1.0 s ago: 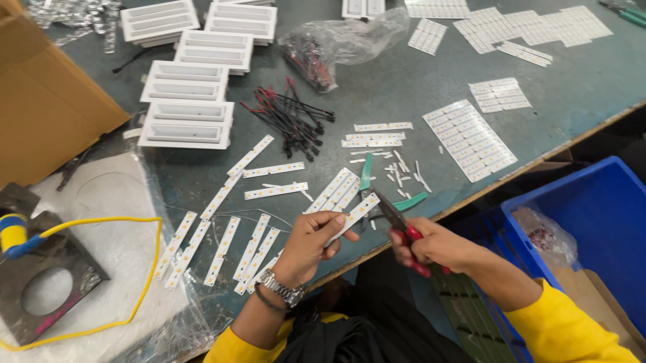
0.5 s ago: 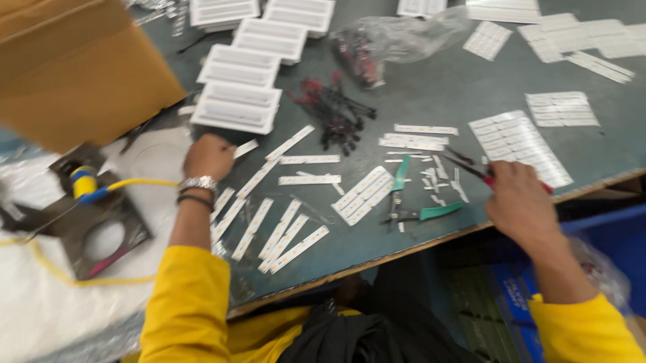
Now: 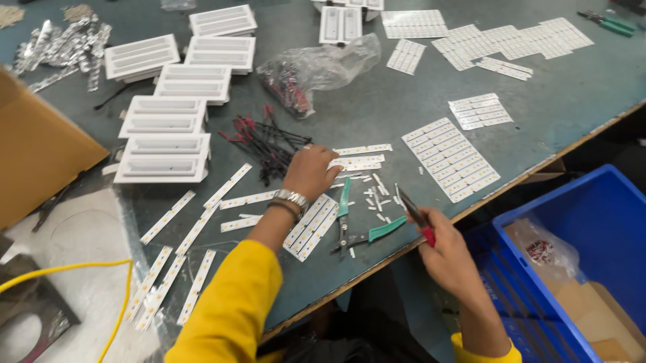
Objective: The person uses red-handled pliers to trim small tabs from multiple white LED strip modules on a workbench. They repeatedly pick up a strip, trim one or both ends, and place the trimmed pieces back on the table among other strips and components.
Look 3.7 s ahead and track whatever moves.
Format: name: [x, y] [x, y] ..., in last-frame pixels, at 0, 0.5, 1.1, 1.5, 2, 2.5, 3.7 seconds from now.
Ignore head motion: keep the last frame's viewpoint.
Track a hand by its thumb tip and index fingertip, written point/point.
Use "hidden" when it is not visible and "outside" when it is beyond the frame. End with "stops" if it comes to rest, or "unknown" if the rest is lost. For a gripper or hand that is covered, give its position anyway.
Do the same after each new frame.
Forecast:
red-handled pliers: [421, 222] [437, 240] [435, 242] [438, 243] [395, 273] [389, 273] [406, 277]
white LED strip: [358, 159] [362, 160] [361, 167] [363, 166] [347, 251] [340, 251] [349, 260]
left hand: [342, 169]/[337, 158] [358, 174]/[355, 161] [358, 169]/[356, 163] [357, 168]/[353, 171] [339, 252]/[350, 239] [331, 254]/[342, 240] [358, 269]/[358, 248]
right hand: [422, 238]/[415, 216] [441, 264]/[427, 230] [438, 264]/[424, 228] [436, 271]/[421, 235] [398, 307]/[376, 274] [395, 300]/[372, 275] [412, 304]/[401, 292]

